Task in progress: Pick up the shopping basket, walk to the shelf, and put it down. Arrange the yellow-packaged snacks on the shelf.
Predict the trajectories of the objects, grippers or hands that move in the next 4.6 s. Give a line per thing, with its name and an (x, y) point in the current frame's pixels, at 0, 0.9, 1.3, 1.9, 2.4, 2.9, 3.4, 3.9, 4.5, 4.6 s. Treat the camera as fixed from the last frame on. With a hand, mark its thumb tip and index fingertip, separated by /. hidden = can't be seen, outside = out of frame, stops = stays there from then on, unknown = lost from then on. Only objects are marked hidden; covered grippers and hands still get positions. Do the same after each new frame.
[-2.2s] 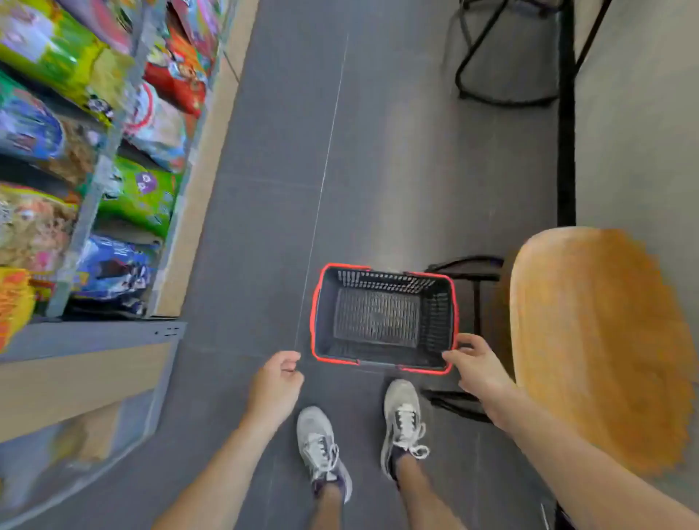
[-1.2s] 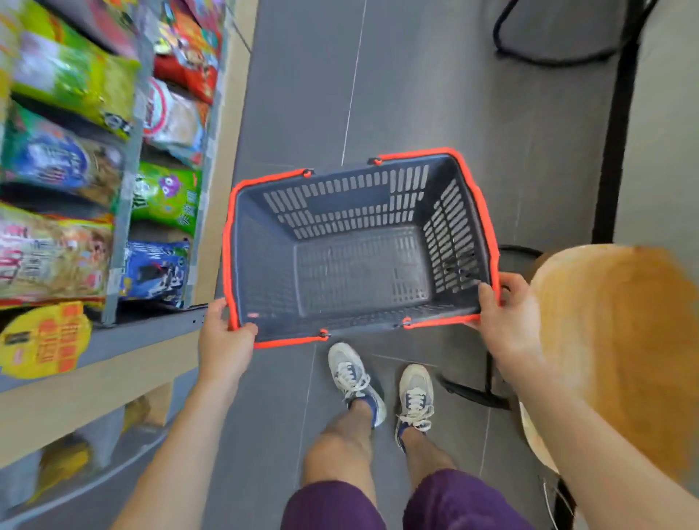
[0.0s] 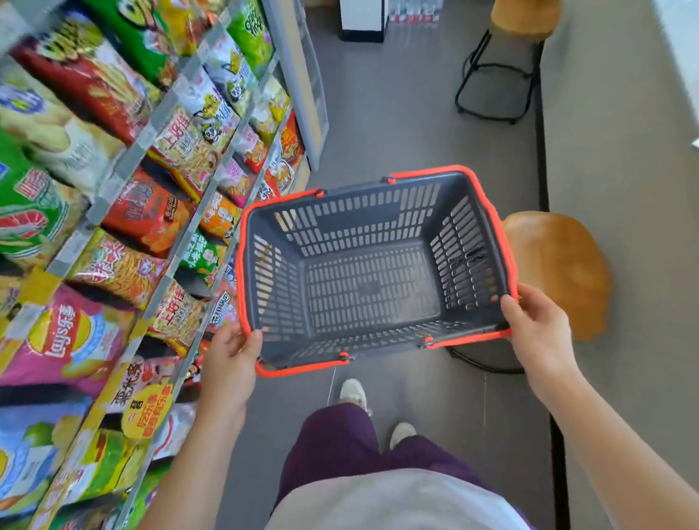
black shopping basket with red handles: (371, 273) (356, 92) (344, 69) (327, 108) (333, 165) (326, 183) (324, 147) (324, 147) hidden hidden
left hand: (257, 332)/(260, 326) (299, 143)/(300, 142) (315, 124)/(315, 120) (327, 156)/(325, 151) (334, 199)/(335, 200) (332, 214)/(332, 216) (320, 163)/(320, 157) outside outside outside
right hand: (506, 297)/(497, 285) (428, 56)/(421, 55) (392, 24)/(383, 24) (351, 67)/(347, 68) (351, 134)/(349, 136) (346, 157)/(341, 157) (339, 105)/(334, 105) outside outside outside

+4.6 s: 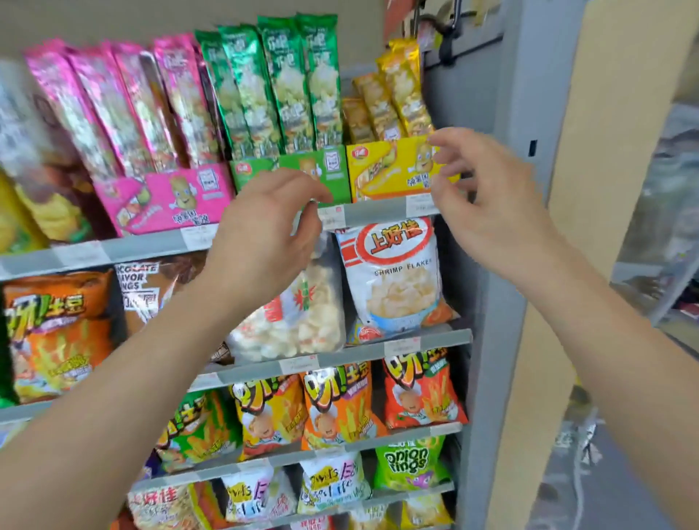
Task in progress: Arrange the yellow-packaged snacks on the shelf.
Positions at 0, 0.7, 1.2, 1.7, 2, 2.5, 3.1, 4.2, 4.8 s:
long yellow snack pack: (407, 96) (404, 94) (404, 87) outside (451, 85) (441, 206) (459, 202) (454, 209) (469, 181)
left hand: (305, 208)/(321, 199) (382, 126)/(389, 116) (387, 125)/(387, 131) (408, 92)/(420, 73) (472, 182)/(465, 135) (397, 130)/(405, 139) (392, 115)/(414, 130) (464, 180)/(456, 172) (447, 172)/(454, 158)
right hand: (439, 178)/(426, 142) (399, 113)/(431, 96) (403, 107)/(417, 113) outside (471, 85)/(453, 58) (480, 227)/(441, 209) (470, 264)/(474, 213) (487, 237)/(449, 241) (492, 243)/(486, 216)

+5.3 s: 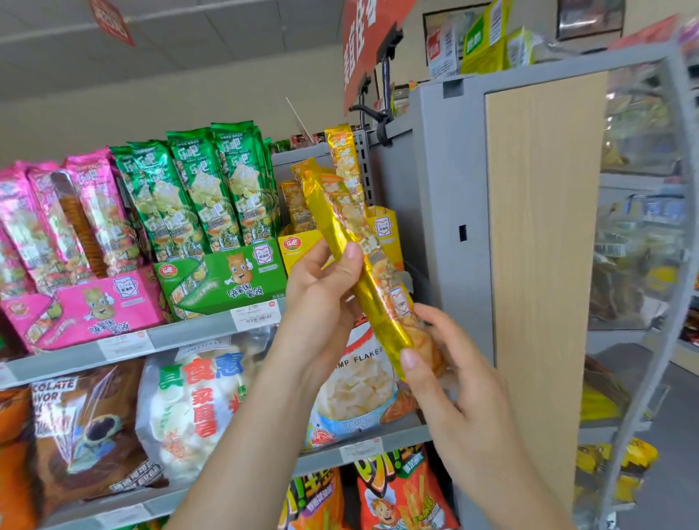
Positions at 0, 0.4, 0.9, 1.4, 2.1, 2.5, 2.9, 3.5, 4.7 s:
long yellow snack pack: (366, 271) (364, 246) (325, 121) (336, 103) (362, 145) (373, 173) (363, 175) hidden hidden
long yellow snack pack: (346, 166) (346, 166) (346, 166) (346, 166) (346, 166) (342, 165) (304, 72) (241, 64) (315, 234)
left hand: (365, 247)/(369, 232) (356, 197)/(366, 198) (304, 78)/(275, 16) (334, 64)/outside (330, 136)/(330, 114) (357, 165)/(332, 130) (336, 71)/(295, 18) (285, 50)/outside (279, 113)/(299, 133)
right hand: (403, 351)/(407, 306) (362, 349)/(391, 294) (370, 225)/(365, 191) (317, 148)/(350, 87) (349, 171)/(373, 168) (364, 200)/(374, 162) (363, 199)/(369, 179) (359, 205)/(359, 198) (355, 314)/(353, 278)

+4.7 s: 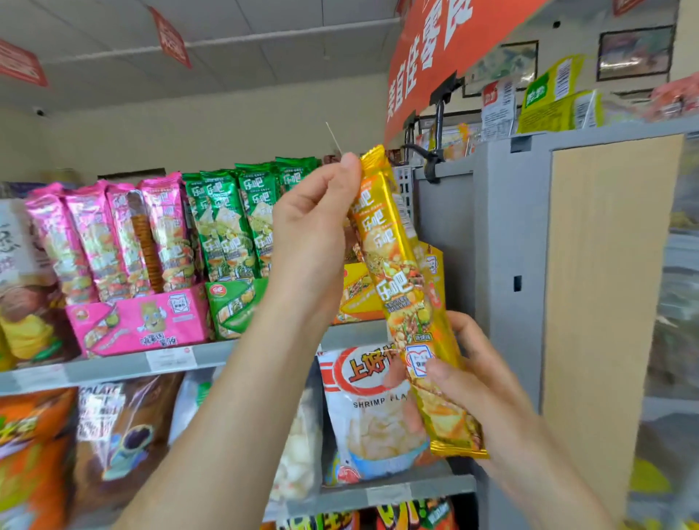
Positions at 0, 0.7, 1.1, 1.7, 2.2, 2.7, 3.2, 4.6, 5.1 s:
long yellow snack pack: (406, 301) (337, 373) (249, 385) (277, 336) (319, 277) (361, 268) (366, 264) (395, 112) (398, 196)
left hand: (354, 163)/(373, 184) (325, 217)/(343, 237) (300, 284)/(289, 244) (288, 300)/(334, 290) (345, 269)/(345, 273) (356, 253)/(377, 248) (388, 260)/(388, 254) (393, 67)/(385, 53) (391, 145)/(379, 147)
right hand: (420, 371)/(410, 326) (369, 408)/(347, 357) (284, 401)/(271, 380) (290, 382)/(294, 361) (367, 362)/(356, 344) (376, 372)/(392, 324) (385, 378)/(407, 322) (377, 183)/(401, 147) (386, 232)/(408, 222)

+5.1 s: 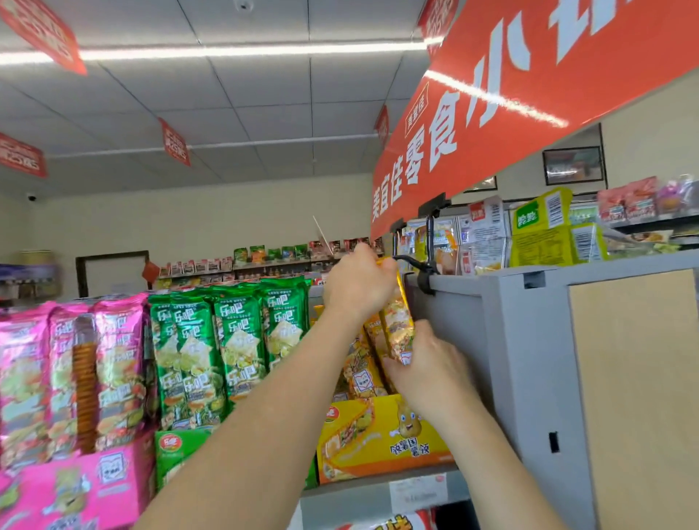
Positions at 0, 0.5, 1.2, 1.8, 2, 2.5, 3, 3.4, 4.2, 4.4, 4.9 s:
long yellow snack pack: (395, 314) (402, 332) (408, 328) (404, 338) (409, 342) stops
long yellow snack pack: (360, 367) (360, 367) (360, 367) (371, 342) (375, 333) (385, 309) (404, 330) (390, 306) (348, 465) (352, 511) outside
left hand: (385, 257)/(371, 257) (400, 287)/(389, 282) (413, 304)/(405, 270) (371, 333)/(368, 328) (384, 356)/(362, 347) (369, 336)/(360, 299) (394, 351)/(365, 331) (379, 341)/(355, 315) (356, 425)/(366, 398) (342, 424)/(355, 413) (325, 462)/(320, 394)
right hand: (382, 352)/(407, 342) (404, 344)/(414, 348) (387, 369)/(420, 337) (391, 374)/(397, 368) (394, 389)/(405, 362) (408, 372)/(411, 331) (411, 375)/(406, 347) (393, 379)/(406, 388) outside/(363, 496) outside outside

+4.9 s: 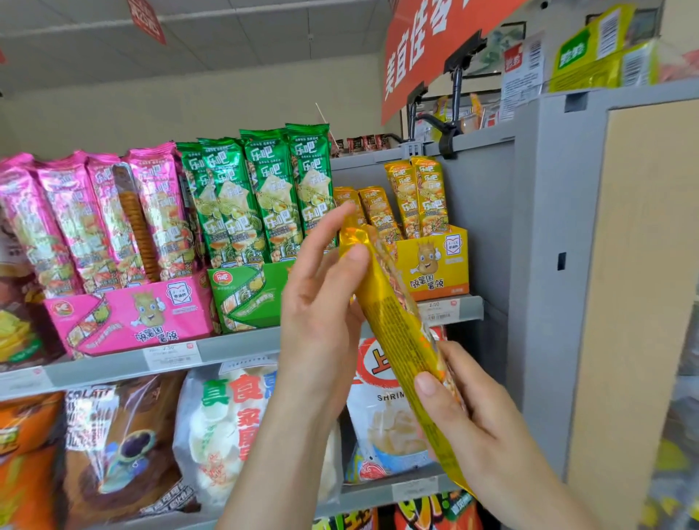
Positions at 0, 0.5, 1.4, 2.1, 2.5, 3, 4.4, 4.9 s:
long yellow snack pack: (404, 344) (397, 352) (409, 348) (400, 291) (376, 270) (397, 241) (425, 285) (428, 251)
left hand: (371, 254)/(362, 207) (337, 263)/(346, 253) (334, 251)/(340, 252) (418, 294)/(378, 256) (381, 271)/(361, 248) (461, 330)/(396, 265) (418, 276)/(431, 272) (438, 264)/(418, 225)
right hand: (426, 387)/(399, 346) (408, 405)/(396, 364) (442, 380)/(421, 348) (472, 335)/(425, 322) (434, 382)/(421, 336) (453, 354)/(422, 323) (436, 405)/(453, 379) (430, 393)/(452, 303)

